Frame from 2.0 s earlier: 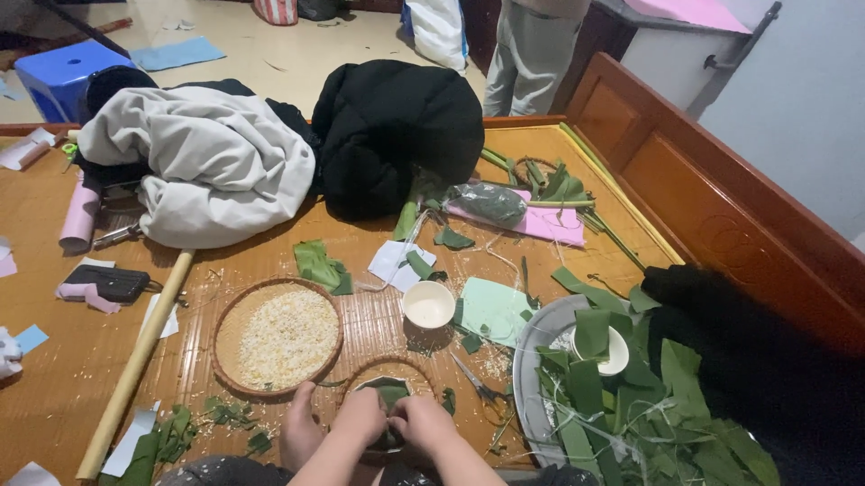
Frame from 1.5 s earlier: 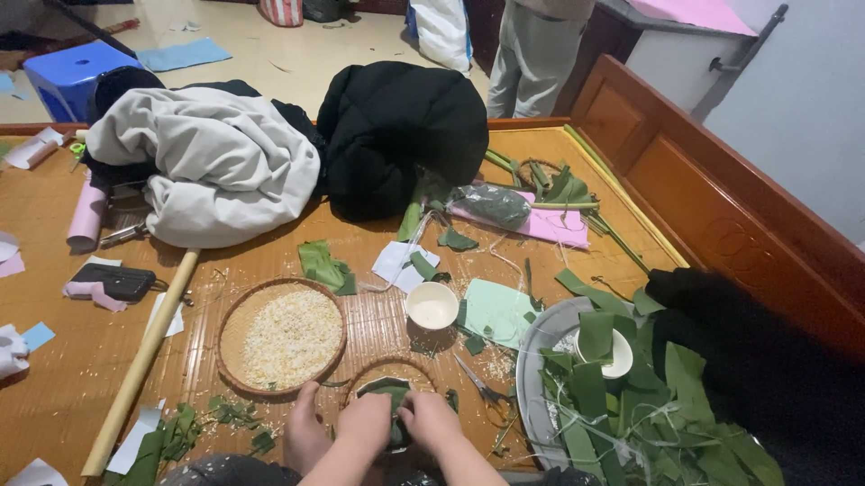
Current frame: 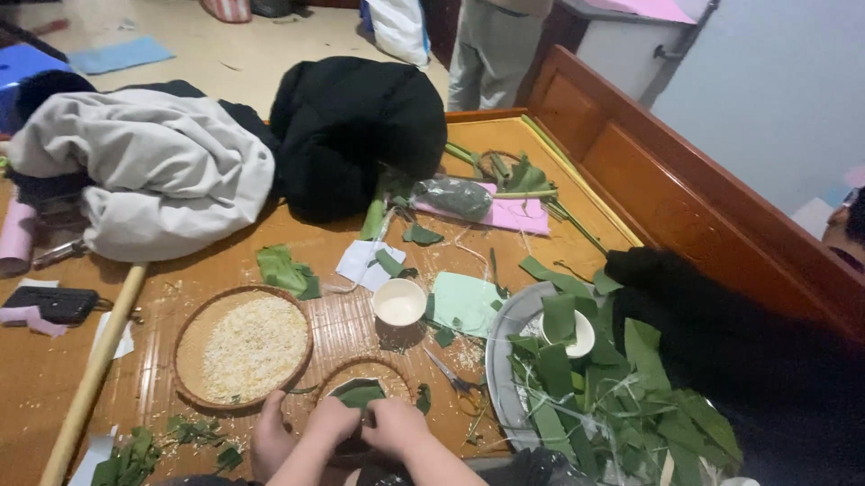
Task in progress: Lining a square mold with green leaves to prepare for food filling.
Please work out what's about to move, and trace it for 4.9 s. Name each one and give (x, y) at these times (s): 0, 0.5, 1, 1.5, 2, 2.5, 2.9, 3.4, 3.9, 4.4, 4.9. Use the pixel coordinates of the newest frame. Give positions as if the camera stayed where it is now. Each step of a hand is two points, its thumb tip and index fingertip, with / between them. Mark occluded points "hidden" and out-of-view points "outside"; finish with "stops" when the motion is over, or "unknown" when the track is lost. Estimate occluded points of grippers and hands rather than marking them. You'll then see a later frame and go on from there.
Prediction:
left hand: (353, 416)/(345, 417) (360, 414)/(351, 420) (363, 416)/(363, 404) (304, 423)/(294, 394) (363, 421)/(356, 425) (358, 417)/(359, 419) (298, 412)/(293, 397) (361, 417)/(355, 422) (300, 419)/(292, 399) (293, 419)/(289, 398) (370, 415)/(356, 422)
right hand: (370, 429)/(375, 429) (377, 425)/(378, 427) (378, 424)/(378, 425) (381, 418)/(384, 418) (383, 406)/(384, 410) (377, 425)/(380, 426) (379, 429)/(381, 428) (380, 425)/(379, 426) (378, 425)/(381, 426) (382, 419)/(383, 418) (382, 434)/(382, 428)

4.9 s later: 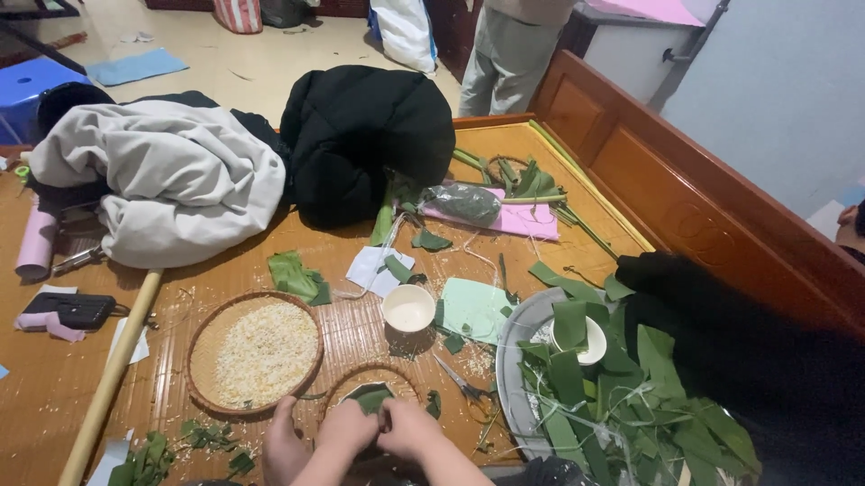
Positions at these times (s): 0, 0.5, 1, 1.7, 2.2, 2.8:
left hand: (375, 418)/(361, 425) (308, 425)/(299, 398) (360, 423)/(362, 425) (365, 429)/(361, 426) (370, 420)/(360, 424) (362, 426)/(362, 424)

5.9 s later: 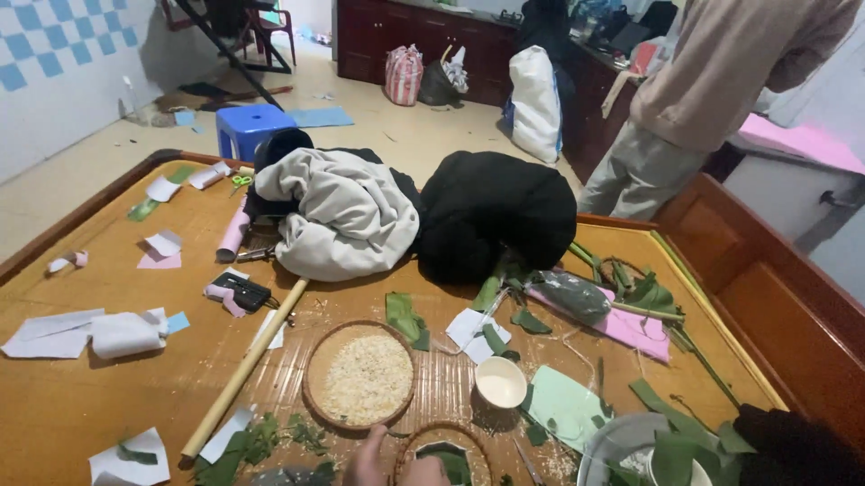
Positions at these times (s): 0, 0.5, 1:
folded green leaf piece: (453, 467) outside outside
left hand: (375, 435)/(380, 436) (382, 457)/(389, 461) (395, 468)/(396, 464)

